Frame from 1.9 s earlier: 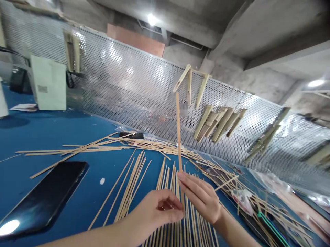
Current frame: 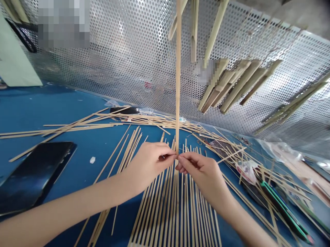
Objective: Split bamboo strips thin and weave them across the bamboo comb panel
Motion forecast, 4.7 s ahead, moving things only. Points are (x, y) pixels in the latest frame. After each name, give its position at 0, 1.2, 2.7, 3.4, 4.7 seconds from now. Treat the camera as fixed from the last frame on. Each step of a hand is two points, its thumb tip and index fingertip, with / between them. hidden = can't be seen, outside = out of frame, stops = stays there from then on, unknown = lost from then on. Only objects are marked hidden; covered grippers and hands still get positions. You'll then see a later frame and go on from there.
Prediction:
thin flat bamboo strip: (178, 86) (184, 98) (184, 106) (195, 110) (194, 109)
left hand: (175, 155)/(177, 166) (174, 166)/(174, 170) (176, 166)/(181, 176) (173, 167)/(171, 179) (174, 168)/(172, 180)
right hand: (180, 158)/(177, 166) (180, 168)/(181, 176) (182, 168)/(191, 183) (179, 169)/(191, 180) (180, 168)/(183, 182)

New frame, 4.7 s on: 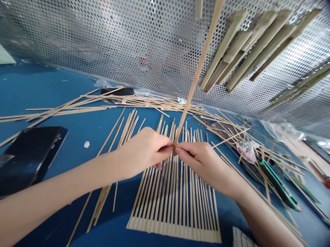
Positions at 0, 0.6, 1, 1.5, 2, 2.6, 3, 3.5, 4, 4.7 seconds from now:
thin flat bamboo strip: (196, 79) (196, 82) (185, 107) (169, 112) (177, 105) (165, 78) (169, 69) (169, 94) (171, 99) (171, 115)
left hand: (172, 151)/(169, 163) (170, 153)/(172, 162) (178, 146)/(179, 151) (176, 146)/(178, 151) (176, 143)/(180, 146) (177, 138)/(179, 146) (178, 141)/(176, 154) (176, 142)/(175, 154) (173, 145)/(176, 156) (171, 151)/(160, 164)
right hand: (178, 150)/(181, 164) (178, 155)/(182, 167) (177, 157)/(176, 172) (181, 156)/(183, 171) (176, 158)/(177, 177) (175, 152)/(182, 161) (176, 151)/(182, 163) (176, 155)/(180, 161) (176, 156)/(180, 168) (178, 157)/(185, 171)

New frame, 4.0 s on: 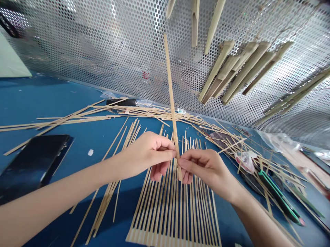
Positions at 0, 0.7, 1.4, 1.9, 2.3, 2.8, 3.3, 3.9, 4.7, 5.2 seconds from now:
thin flat bamboo strip: (173, 113) (173, 127) (173, 124) (174, 124) (179, 110) (177, 110) (181, 110) (172, 122) (176, 140) (179, 133)
left hand: (175, 153)/(178, 164) (173, 159)/(164, 171) (175, 153)/(163, 166) (176, 154)/(164, 168) (178, 154)/(180, 159) (177, 158)/(184, 164) (178, 153)/(182, 160) (179, 152)/(181, 159) (176, 150)/(178, 155) (178, 149)/(184, 154)
right hand: (177, 164)/(181, 175) (179, 164)/(186, 178) (181, 165)/(184, 180) (179, 164)/(184, 178) (179, 160)/(179, 175) (180, 164)/(183, 182) (181, 162)/(185, 181) (182, 165)/(190, 180) (174, 168)/(183, 191) (175, 164)/(178, 182)

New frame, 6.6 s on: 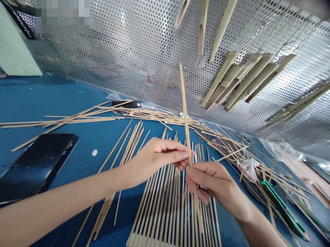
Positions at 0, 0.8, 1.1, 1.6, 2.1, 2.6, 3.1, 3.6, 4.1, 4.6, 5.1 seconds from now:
thin flat bamboo strip: (189, 145) (184, 149) (183, 148) (192, 140) (200, 128) (193, 128) (200, 132) (206, 133) (206, 133) (209, 135) (193, 143)
left hand: (188, 153)/(197, 155) (183, 158)/(192, 166) (183, 156)/(191, 168) (187, 163)/(191, 180) (185, 169)/(189, 178) (188, 164)/(196, 166) (182, 164)/(184, 170) (185, 170)/(185, 177) (182, 167)/(181, 175) (180, 170)/(180, 175) (187, 174)/(186, 184)
right hand: (186, 170)/(191, 196) (183, 178)/(192, 202) (185, 173)/(194, 200) (192, 166)/(180, 163) (191, 169)/(186, 180) (193, 161)/(191, 161) (190, 163)/(187, 166) (193, 169)/(190, 173) (191, 166)/(188, 170) (193, 169)/(190, 173) (192, 166)/(187, 161)

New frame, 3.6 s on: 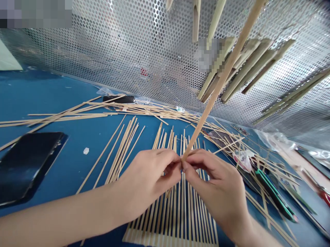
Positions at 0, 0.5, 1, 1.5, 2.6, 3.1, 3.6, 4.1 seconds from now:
thin flat bamboo strip: (200, 126) (200, 126) (203, 129) (187, 137) (177, 144) (179, 136) (178, 150) (180, 155)
left hand: (178, 166)/(179, 172) (175, 163)/(174, 170) (173, 165)/(173, 171) (180, 169)/(179, 180) (183, 153)/(180, 156) (179, 152)/(177, 171) (177, 159)/(172, 178) (180, 158)/(175, 175)
right hand: (186, 164)/(183, 169) (185, 161)/(181, 165) (186, 164)/(183, 168) (185, 161)/(180, 156) (182, 158)/(178, 158) (181, 159)/(179, 164) (179, 172)/(182, 190) (179, 170)/(189, 189)

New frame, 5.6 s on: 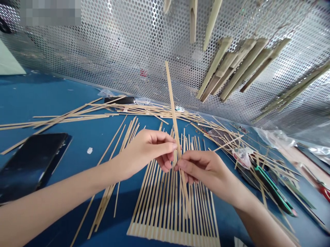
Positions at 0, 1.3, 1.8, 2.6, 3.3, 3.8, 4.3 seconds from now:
thin flat bamboo strip: (178, 143) (181, 146) (181, 148) (186, 154) (184, 155) (185, 158) (185, 154)
left hand: (178, 145)/(178, 154) (184, 157)/(185, 176) (181, 161)/(183, 181) (187, 157)/(188, 181) (181, 159)/(184, 185) (181, 165)/(182, 187) (180, 154)/(192, 163)
right hand: (178, 162)/(178, 176) (182, 171)/(189, 191) (180, 173)/(186, 193) (188, 177)/(207, 199) (180, 179)/(201, 200) (182, 187)/(205, 207) (184, 183)/(207, 204)

